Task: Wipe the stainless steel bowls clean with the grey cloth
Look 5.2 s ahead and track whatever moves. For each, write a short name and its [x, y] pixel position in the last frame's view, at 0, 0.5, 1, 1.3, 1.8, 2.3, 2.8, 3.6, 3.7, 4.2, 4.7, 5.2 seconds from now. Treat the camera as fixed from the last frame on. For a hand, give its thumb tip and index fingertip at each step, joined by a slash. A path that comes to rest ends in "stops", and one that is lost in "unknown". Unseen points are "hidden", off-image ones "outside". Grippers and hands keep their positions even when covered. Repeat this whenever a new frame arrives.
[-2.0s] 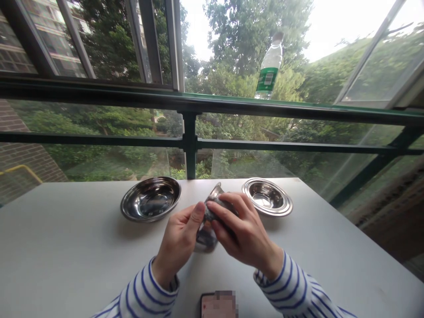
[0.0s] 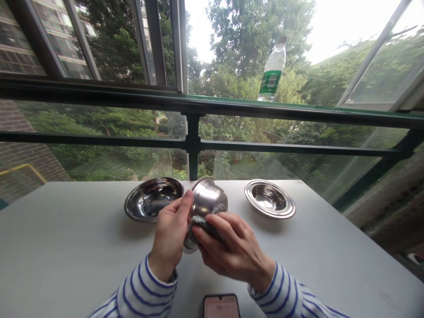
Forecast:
deep stainless steel bowl: [205, 213] [210, 212] [210, 211] [212, 214] [211, 211] [211, 212] [213, 213] [217, 220] stops
grey cloth: [208, 226] [209, 225] [214, 224] [228, 236] [215, 218] [215, 217] [219, 215] [236, 232] [223, 216] [221, 215] [236, 232] [243, 232]
left hand: [192, 194]/[195, 210] [193, 195]/[190, 216] [193, 196]/[194, 216] [196, 201]/[196, 223] [202, 202]/[203, 218] [203, 200]/[206, 196] [205, 205]/[213, 208] [213, 209]/[222, 214] [209, 207]/[217, 214] [207, 205]/[216, 215] [209, 205]/[214, 217] [211, 205]/[214, 209]
right hand: [207, 246]/[195, 232] [211, 236]/[200, 218] [214, 237]/[206, 219] [228, 216]/[222, 197] [213, 232]/[207, 215] [213, 235]/[205, 225] [217, 228]/[207, 213] [227, 213]/[220, 197] [217, 230]/[208, 213] [217, 230]/[208, 214] [233, 201]/[226, 187] [235, 202]/[226, 191]

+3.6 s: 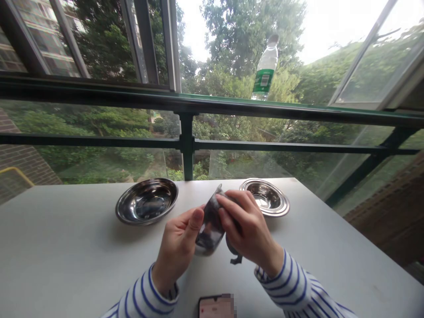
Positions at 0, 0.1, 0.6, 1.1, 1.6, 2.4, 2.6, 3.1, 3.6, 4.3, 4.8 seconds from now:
deep stainless steel bowl: [211, 221] [210, 219] [209, 218] [210, 219] [210, 220] [206, 222] [210, 223] [210, 224] [206, 219] [198, 214] [204, 210]
grey cloth: [230, 232] [217, 216] [215, 216] [231, 232] [238, 231] [217, 213] [236, 235] [236, 236] [213, 218] [200, 231] [208, 221]
left hand: [206, 210]/[216, 215] [202, 207]/[212, 214] [200, 206]/[210, 216] [202, 206]/[208, 218] [204, 206]/[208, 210] [206, 206]/[213, 204] [207, 208]/[214, 214] [206, 208]/[211, 216] [199, 205]/[205, 211] [185, 194]/[188, 201] [193, 200]/[197, 204]
right hand: [222, 213]/[214, 198] [211, 231]/[202, 214] [211, 231]/[202, 215] [227, 201]/[220, 187] [230, 202]/[221, 191] [212, 232]/[200, 215] [227, 202]/[218, 190] [227, 203]/[216, 192] [209, 238]/[198, 217] [201, 256]/[182, 247] [210, 235]/[197, 219]

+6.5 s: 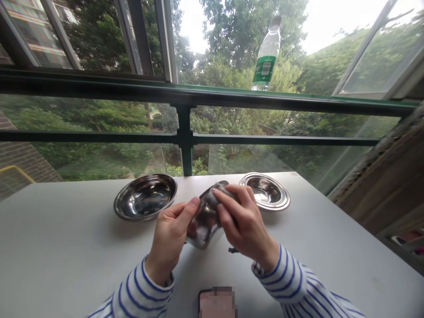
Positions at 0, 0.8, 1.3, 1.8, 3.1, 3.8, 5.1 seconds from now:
deep stainless steel bowl: [208, 216] [207, 212] [206, 219] [197, 231] [194, 251] [192, 250] [189, 247]
grey cloth: [227, 201] [240, 224] [220, 196] [220, 212] [185, 238] [196, 261] [198, 242]
left hand: [198, 200]/[200, 219] [187, 192]/[189, 202] [192, 196]/[197, 201] [172, 205]/[180, 206] [170, 226]/[177, 226] [164, 228]/[173, 223] [161, 225]/[169, 221]
right hand: [222, 207]/[213, 190] [235, 188]/[224, 181] [221, 215]/[207, 194] [218, 210]/[206, 191] [195, 256]/[183, 239] [207, 274]/[194, 270] [215, 271]/[191, 240]

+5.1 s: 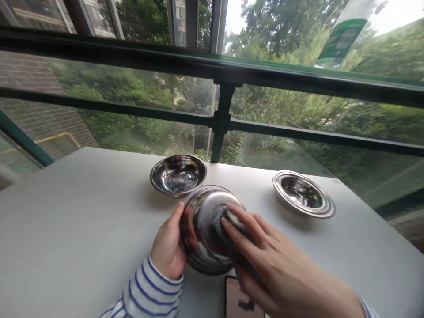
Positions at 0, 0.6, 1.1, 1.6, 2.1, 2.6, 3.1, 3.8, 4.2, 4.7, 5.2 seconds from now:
deep stainless steel bowl: [213, 230] [213, 229] [215, 228] [210, 225] [215, 227] [217, 228] [212, 233] [217, 229] [217, 226] [217, 225] [206, 219]
grey cloth: [227, 228] [230, 251] [222, 250] [216, 245] [214, 247] [216, 247] [231, 239] [225, 241] [221, 241] [220, 235] [236, 227]
left hand: [188, 203]/[196, 202] [188, 203]/[194, 201] [186, 202]/[194, 202] [183, 203]/[191, 201] [185, 203]/[194, 203] [190, 204]/[196, 208] [191, 209]/[193, 215] [197, 207]/[198, 218] [196, 204]/[198, 215] [194, 200]/[199, 206] [183, 199]/[188, 199]
right hand: [243, 261]/[221, 224] [238, 241]/[231, 228] [228, 252]/[216, 234] [224, 260]/[209, 244] [220, 262]/[206, 243] [222, 253]/[208, 232] [234, 236]/[220, 217] [227, 240]/[213, 217] [223, 237]/[211, 214] [227, 231]/[214, 208] [241, 217]/[227, 197]

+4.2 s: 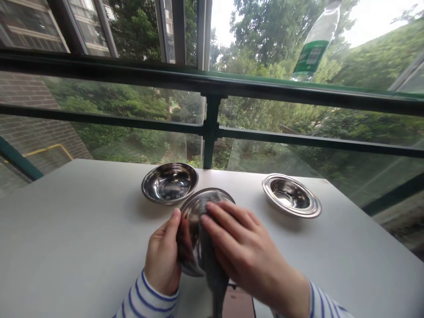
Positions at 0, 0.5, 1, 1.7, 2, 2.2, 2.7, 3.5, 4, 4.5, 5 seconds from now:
deep stainless steel bowl: [208, 232] [209, 231] [199, 226] [196, 224] [196, 223] [194, 222] [197, 223] [200, 221] [203, 222] [195, 215] [196, 218]
grey cloth: [211, 247] [210, 241] [225, 232] [232, 235] [233, 236] [228, 236] [213, 229] [202, 227] [194, 233] [191, 237] [202, 229]
left hand: [187, 211]/[190, 222] [186, 208]/[191, 213] [175, 207]/[180, 207] [174, 205]/[183, 201] [170, 206]/[181, 200] [168, 206]/[179, 201] [169, 207]/[182, 203] [168, 207]/[181, 202] [171, 209]/[184, 206] [162, 204]/[176, 198] [166, 207]/[175, 204]
right hand: [213, 243]/[201, 220] [217, 236]/[204, 214] [231, 222]/[216, 203] [236, 220]/[219, 202] [236, 226]/[217, 208] [230, 235]/[212, 218] [223, 247]/[206, 232] [210, 260]/[194, 248] [204, 267]/[187, 252] [202, 272]/[187, 261] [214, 256]/[199, 245]

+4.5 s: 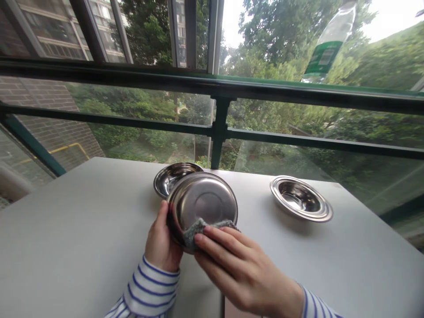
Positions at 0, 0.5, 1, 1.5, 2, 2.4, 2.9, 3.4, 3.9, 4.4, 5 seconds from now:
deep stainless steel bowl: [203, 213] [204, 216] [204, 214] [209, 217] [210, 220] [214, 221] [209, 220] [212, 223] [206, 220] [203, 217] [208, 222]
grey cloth: [200, 232] [211, 226] [211, 232] [210, 232] [222, 229] [214, 228] [213, 233] [217, 228] [211, 228] [219, 226] [230, 231]
left hand: [173, 200]/[185, 196] [176, 203]/[184, 201] [174, 201]/[183, 200] [177, 201]/[187, 204] [182, 204]/[189, 205] [184, 204]/[193, 205] [181, 203]/[189, 202] [185, 205]/[192, 206] [177, 202]/[186, 200] [175, 202]/[185, 199] [180, 202]/[187, 199]
right hand: [210, 266]/[196, 255] [222, 252]/[208, 240] [221, 257]/[207, 246] [219, 256]/[206, 237] [226, 241]/[214, 221] [219, 252]/[208, 236] [216, 253]/[205, 232] [218, 245]/[207, 226] [218, 251]/[209, 238] [225, 247]/[216, 239] [231, 233]/[221, 222]

